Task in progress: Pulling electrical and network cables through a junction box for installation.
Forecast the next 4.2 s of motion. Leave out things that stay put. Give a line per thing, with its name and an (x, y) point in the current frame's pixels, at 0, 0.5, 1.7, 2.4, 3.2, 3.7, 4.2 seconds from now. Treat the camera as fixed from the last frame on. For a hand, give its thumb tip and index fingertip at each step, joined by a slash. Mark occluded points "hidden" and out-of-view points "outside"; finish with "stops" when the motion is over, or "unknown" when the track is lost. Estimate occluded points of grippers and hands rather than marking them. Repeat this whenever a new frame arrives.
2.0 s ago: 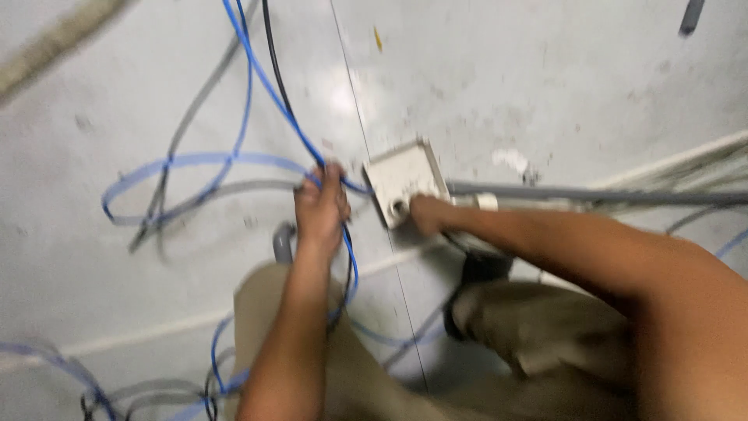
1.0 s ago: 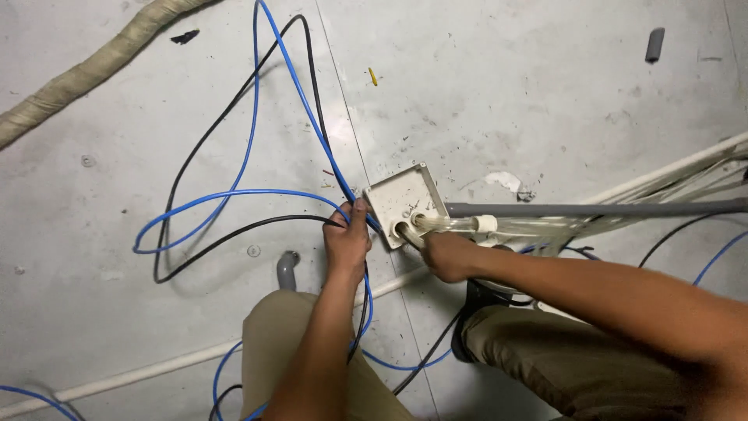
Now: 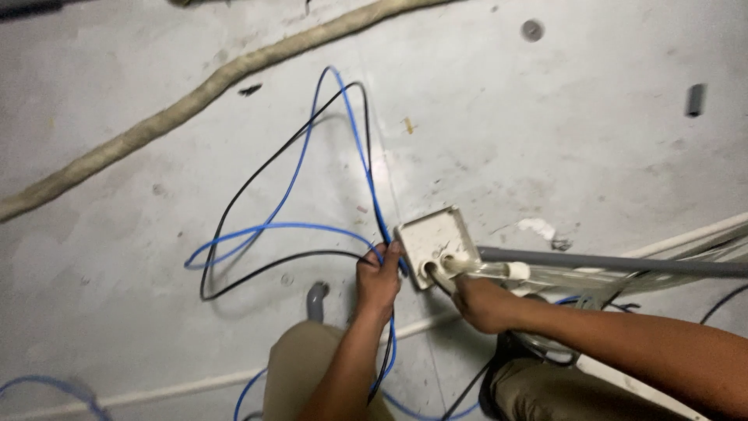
blue and black cable pair: (374, 246) (366, 245) (381, 265) (391, 268) (389, 270) (401, 286) (411, 283)
bundle of clear tubes with black cable: (514, 330) (494, 320) (491, 357) (515, 355) (515, 355) (490, 327) (519, 328)
left hand: (396, 244)/(401, 258) (389, 241)/(396, 254) (404, 250)/(411, 266) (424, 260)/(427, 267) (430, 260)/(434, 259) (443, 271)/(439, 265) (443, 268)/(433, 273)
right hand: (461, 308)/(471, 308) (443, 291)/(458, 301) (458, 351)/(468, 327) (420, 286)/(426, 279) (443, 271)/(436, 269) (437, 289)/(447, 277) (450, 289)/(455, 288)

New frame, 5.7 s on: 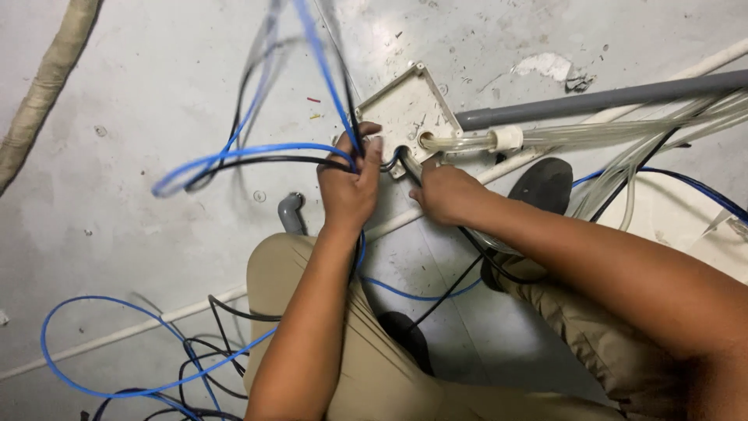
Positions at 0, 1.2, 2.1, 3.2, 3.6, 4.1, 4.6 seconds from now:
blue and black cable pair: (341, 159) (365, 160) (368, 152) (355, 143) (359, 145) (370, 160) (372, 166)
bundle of clear tubes with black cable: (482, 236) (476, 228) (476, 231) (490, 199) (479, 168) stops
left hand: (375, 144)/(371, 133) (411, 157)/(395, 159) (403, 157)/(393, 154) (393, 151)/(386, 146) (394, 149)/(391, 141) (400, 168)/(393, 160) (398, 165)/(395, 158)
right hand: (414, 189)/(434, 182) (411, 183)/(427, 175) (411, 184)/(426, 176) (403, 193)/(427, 171) (411, 144)/(423, 124) (390, 171)/(388, 175) (392, 179)/(391, 168)

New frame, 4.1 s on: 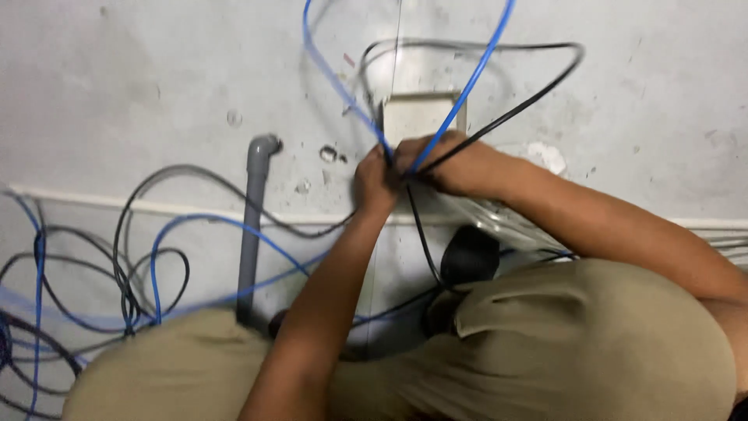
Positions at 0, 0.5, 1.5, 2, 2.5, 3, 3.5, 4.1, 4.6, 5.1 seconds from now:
blue and black cable pair: (386, 152) (383, 159) (394, 154) (389, 151) (391, 163) (330, 97) (360, 128) (359, 118) (359, 114) (355, 121)
bundle of clear tubes with black cable: (473, 213) (473, 213) (473, 213) (473, 213) (473, 213) (473, 213) (473, 213) (473, 213) (464, 235) (468, 238)
left hand: (401, 174)/(397, 164) (400, 171)/(400, 164) (400, 166)/(407, 161) (400, 174)/(400, 171) (404, 166)/(400, 166) (332, 113)/(342, 104) (390, 154)/(394, 134) (402, 160)/(409, 157) (398, 164)/(406, 159) (394, 170)/(400, 166)
right hand: (410, 172)/(406, 175) (405, 181)/(410, 170) (423, 196)/(436, 183) (403, 176)/(410, 168) (398, 193)/(404, 183) (412, 178)/(412, 173) (403, 153)/(407, 147) (407, 168)/(411, 164) (412, 206)/(419, 210) (416, 191)/(421, 207)

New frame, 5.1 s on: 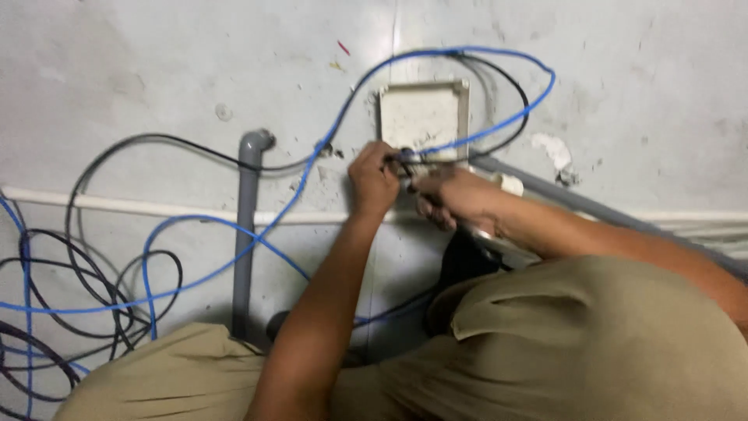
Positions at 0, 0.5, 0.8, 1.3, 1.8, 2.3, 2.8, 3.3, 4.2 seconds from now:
blue and black cable pair: (348, 105) (357, 102) (306, 121) (346, 131) (396, 144) (320, 172) (335, 164) (342, 146) (333, 165)
bundle of clear tubes with black cable: (470, 229) (473, 241) (475, 238) (482, 242) (483, 243) (487, 242) (485, 237) (489, 221) (480, 227)
left hand: (391, 158)/(398, 154) (419, 137)/(412, 133) (246, 75)/(278, 52) unknown

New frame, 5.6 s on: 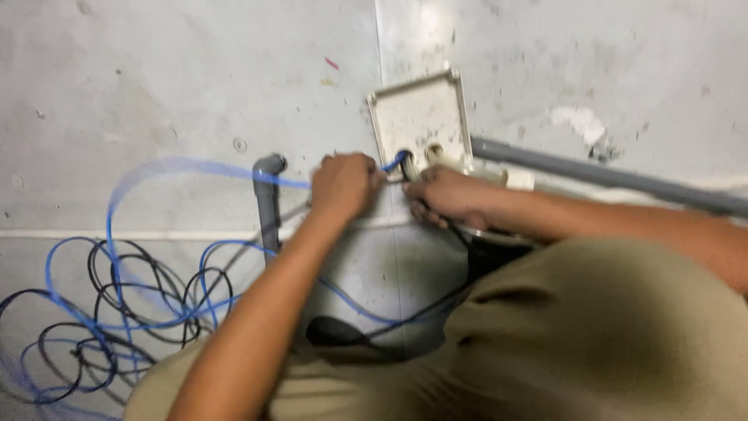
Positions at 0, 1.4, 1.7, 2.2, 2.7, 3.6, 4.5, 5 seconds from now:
blue and black cable pair: (309, 189) (303, 189) (312, 192) (320, 174) (342, 170) (323, 182) (345, 162) (345, 158)
bundle of clear tubes with black cable: (470, 230) (471, 232) (468, 232) (471, 233) (479, 233) (472, 224) (488, 213) (477, 212)
left hand: (381, 178)/(373, 181) (370, 167)/(364, 174) (378, 173)/(372, 178) (374, 162)/(376, 169) (394, 154)/(393, 166) (378, 165)/(375, 168) (393, 142)/(395, 154) (393, 147)/(394, 160)
right hand: (407, 191)/(410, 206) (410, 189)/(414, 207) (407, 191)/(412, 205) (407, 190)/(411, 202) (410, 191)/(416, 201) (419, 217)/(434, 181) (428, 200)/(442, 197) (432, 190)/(454, 191)

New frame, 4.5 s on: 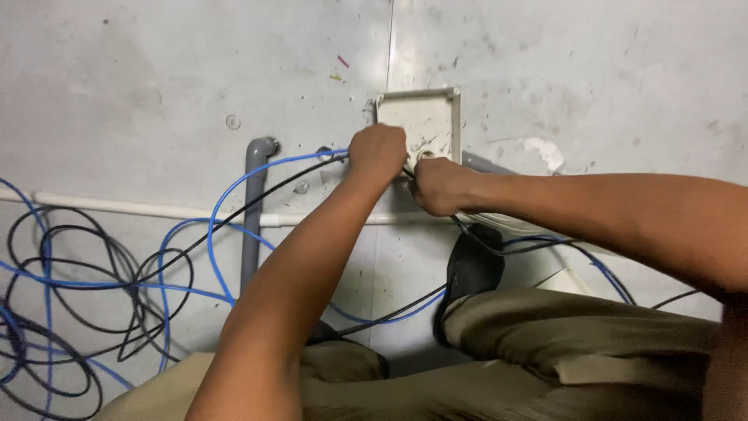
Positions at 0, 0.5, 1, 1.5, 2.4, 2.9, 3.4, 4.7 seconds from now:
blue and black cable pair: (346, 154) (348, 150) (338, 130) (371, 125) (347, 164) (321, 160) (318, 156) (352, 148)
left hand: (395, 143)/(394, 155) (395, 146)/(393, 159) (398, 139)/(391, 151) (415, 149)/(410, 155) (399, 153)/(396, 166) (380, 154)/(375, 165) (386, 160)/(378, 164) (399, 158)/(396, 171)
right hand: (420, 200)/(431, 199) (430, 190)/(449, 192) (428, 205)/(442, 203) (426, 205)/(441, 207) (420, 202)/(435, 209) (428, 196)/(443, 201) (426, 205)/(441, 209) (421, 203)/(433, 201)

